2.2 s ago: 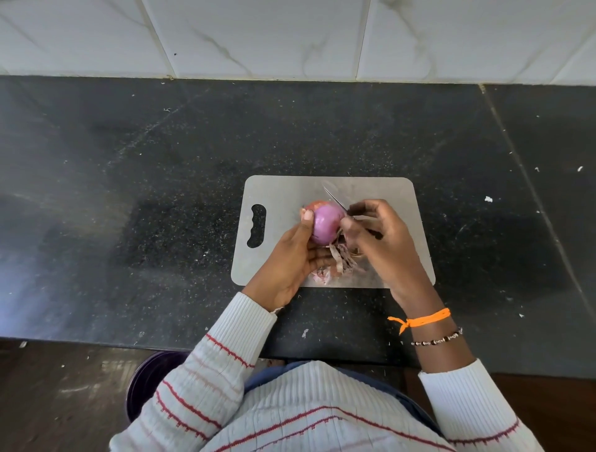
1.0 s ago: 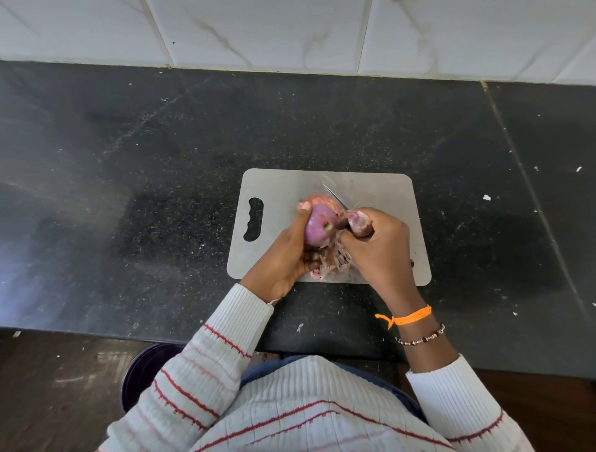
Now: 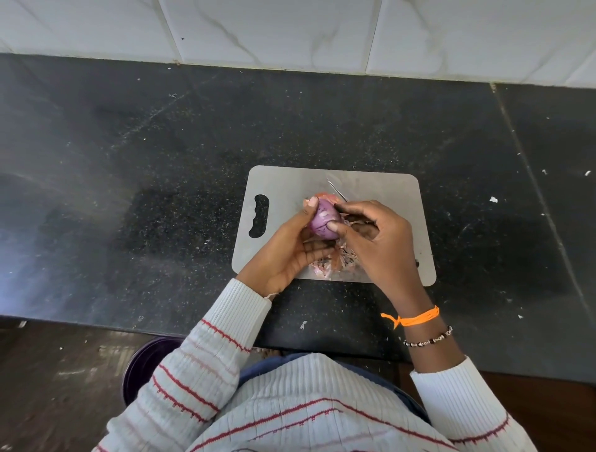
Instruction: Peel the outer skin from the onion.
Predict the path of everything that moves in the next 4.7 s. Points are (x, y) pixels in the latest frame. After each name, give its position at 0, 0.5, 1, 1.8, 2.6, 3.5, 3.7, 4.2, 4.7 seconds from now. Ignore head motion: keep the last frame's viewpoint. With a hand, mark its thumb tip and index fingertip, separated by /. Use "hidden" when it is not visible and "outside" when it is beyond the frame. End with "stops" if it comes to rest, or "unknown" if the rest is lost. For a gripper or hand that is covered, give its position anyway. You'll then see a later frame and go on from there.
left hand: (317, 199)/(339, 215) (322, 202)/(326, 218) (325, 205)/(326, 219) (329, 208)/(322, 219) (310, 202)/(333, 215) (320, 210)/(336, 220) (312, 201)/(325, 215) (316, 209)/(334, 223) (305, 201)/(333, 219)
right hand: (331, 222)/(336, 202) (334, 218)/(338, 214) (343, 219)/(341, 214) (343, 218)/(343, 215) (355, 217)/(349, 210) (338, 222)/(336, 210) (351, 221)/(346, 212) (334, 223)/(331, 218) (339, 225)/(340, 213)

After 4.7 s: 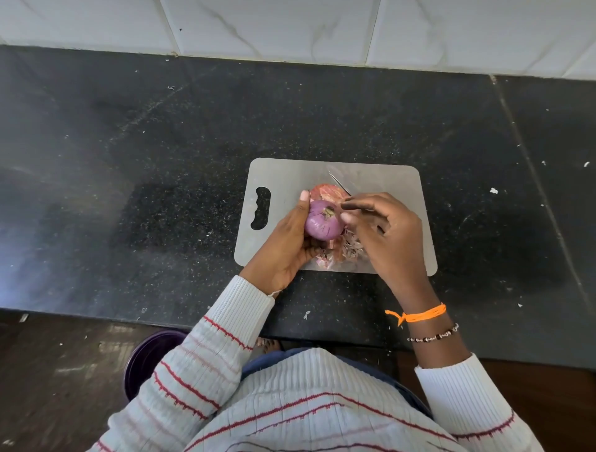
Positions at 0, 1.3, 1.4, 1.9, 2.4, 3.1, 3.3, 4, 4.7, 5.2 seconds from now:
left hand: (308, 192)/(336, 210) (322, 191)/(347, 212) (324, 193)/(348, 211) (326, 196)/(347, 211) (326, 197)/(347, 211) (319, 196)/(338, 209) (323, 197)/(339, 203) (321, 198)/(332, 208) (316, 196)/(334, 209) (315, 194)/(341, 211)
right hand: (342, 215)/(343, 203) (337, 214)/(346, 201) (341, 213)/(347, 203) (350, 207)/(349, 205) (344, 215)/(347, 212) (340, 213)/(342, 203) (335, 215)/(342, 203) (338, 216)/(340, 207) (341, 211)/(345, 209) (355, 211)/(347, 200)

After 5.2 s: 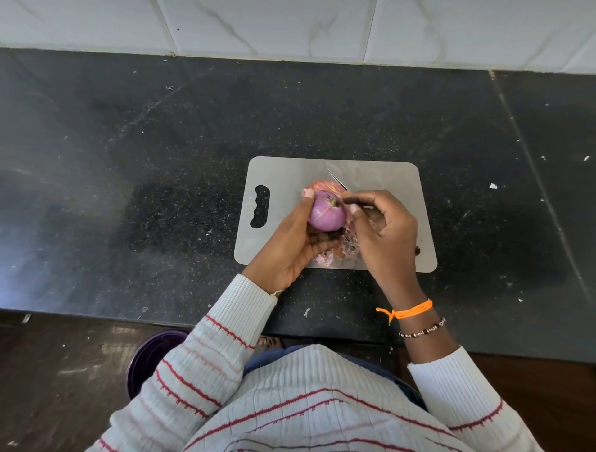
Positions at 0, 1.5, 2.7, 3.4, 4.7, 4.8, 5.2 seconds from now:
purple onion: (327, 212) (324, 213) (326, 214) (329, 213) (339, 221) (342, 215) (352, 212)
left hand: (314, 191)/(339, 208) (323, 194)/(326, 205) (322, 195)/(325, 204) (346, 237)/(328, 194) (326, 202)/(325, 204) (322, 206)/(322, 204) (335, 210)/(339, 194)
right hand: (354, 207)/(346, 197) (335, 213)/(339, 208) (345, 207)/(341, 204) (346, 204)/(337, 193) (335, 246)/(340, 201) (342, 233)/(346, 193) (365, 206)/(342, 197)

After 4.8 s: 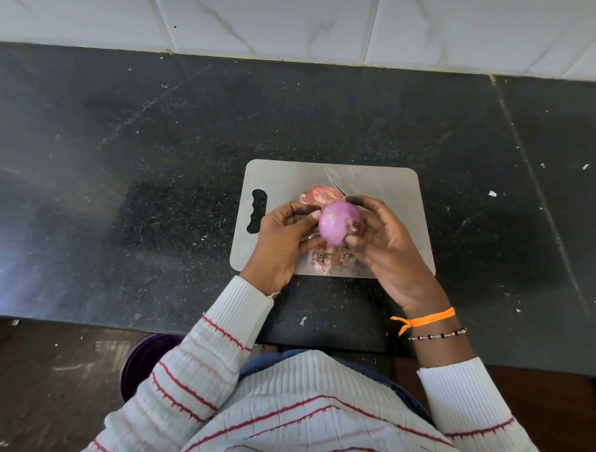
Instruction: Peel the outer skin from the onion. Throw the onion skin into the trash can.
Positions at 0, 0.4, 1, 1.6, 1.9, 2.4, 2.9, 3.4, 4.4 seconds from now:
purple onion: (341, 224) (351, 221) (374, 211) (392, 189) stops
black-handled knife: (341, 190) (341, 190) (341, 190) (341, 190) (341, 190) (376, 214) (374, 202) (358, 167) (358, 167)
pile of onion skins: (329, 253) (329, 253) (329, 253) (329, 253) (329, 253) (329, 253) (339, 224) (338, 223) (337, 214)
left hand: (320, 213)/(321, 211) (333, 218)/(338, 202) (336, 219)/(347, 212) (354, 215)/(362, 211) (356, 218)/(364, 213) (338, 227)/(337, 184) (336, 258)/(326, 188) (326, 269)/(326, 175) (326, 247)/(335, 187)
right hand: (340, 242)/(345, 200) (364, 216)/(340, 205) (370, 206)/(370, 197) (385, 194)/(405, 169) (381, 198)/(402, 170) (384, 245)/(384, 221) (374, 236)/(377, 216) (339, 251)/(370, 198) (324, 249)/(341, 186)

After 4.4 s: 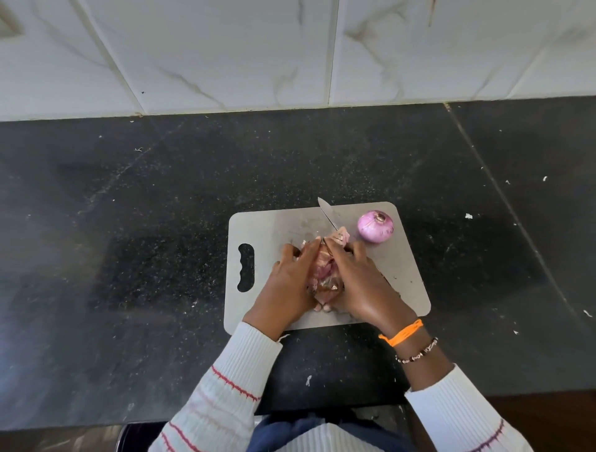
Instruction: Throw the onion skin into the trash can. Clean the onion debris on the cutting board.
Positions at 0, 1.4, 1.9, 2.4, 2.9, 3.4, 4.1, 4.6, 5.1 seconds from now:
pile of onion skins: (326, 267) (290, 267) (156, 369) outside (152, 439) (179, 431) stops
left hand: (320, 296)/(319, 233) (277, 291)/(284, 282) (118, 449)/(124, 426) outside outside outside outside (227, 368)/(234, 360) (306, 297)/(304, 272)
right hand: (319, 298)/(325, 232) (296, 272)/(287, 274) (131, 408)/(126, 426) outside outside outside/(140, 450) outside (257, 353)/(246, 346) (341, 298)/(329, 268)

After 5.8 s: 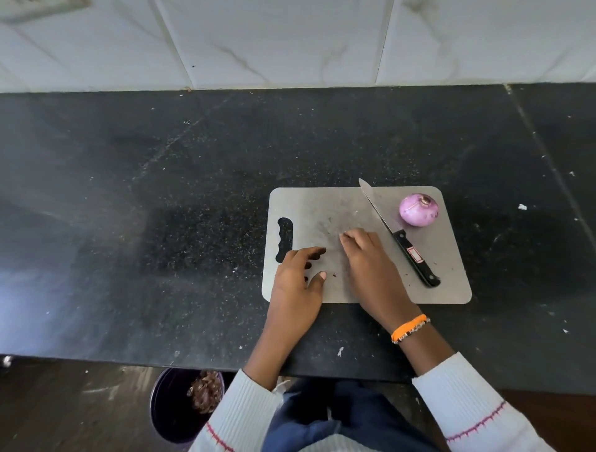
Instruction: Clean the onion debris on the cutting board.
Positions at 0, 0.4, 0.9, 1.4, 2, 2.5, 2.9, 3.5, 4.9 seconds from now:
small bits of onion debris: (352, 251) (353, 264) hidden hidden (354, 263) (349, 269) (353, 266) hidden hidden
left hand: (323, 271)/(326, 246) (316, 267)/(323, 242) (287, 264)/(297, 240) (281, 270)/(294, 249) (321, 294)/(338, 259) (309, 278)/(320, 247) (305, 275)/(311, 244) (304, 272)/(303, 238) outside
right hand: (356, 264)/(343, 238) (376, 258)/(363, 229) (345, 276)/(325, 266) (355, 287)/(334, 278) (382, 279)/(377, 249) (367, 302)/(358, 291) (358, 266)/(349, 266) (364, 295)/(351, 287) outside

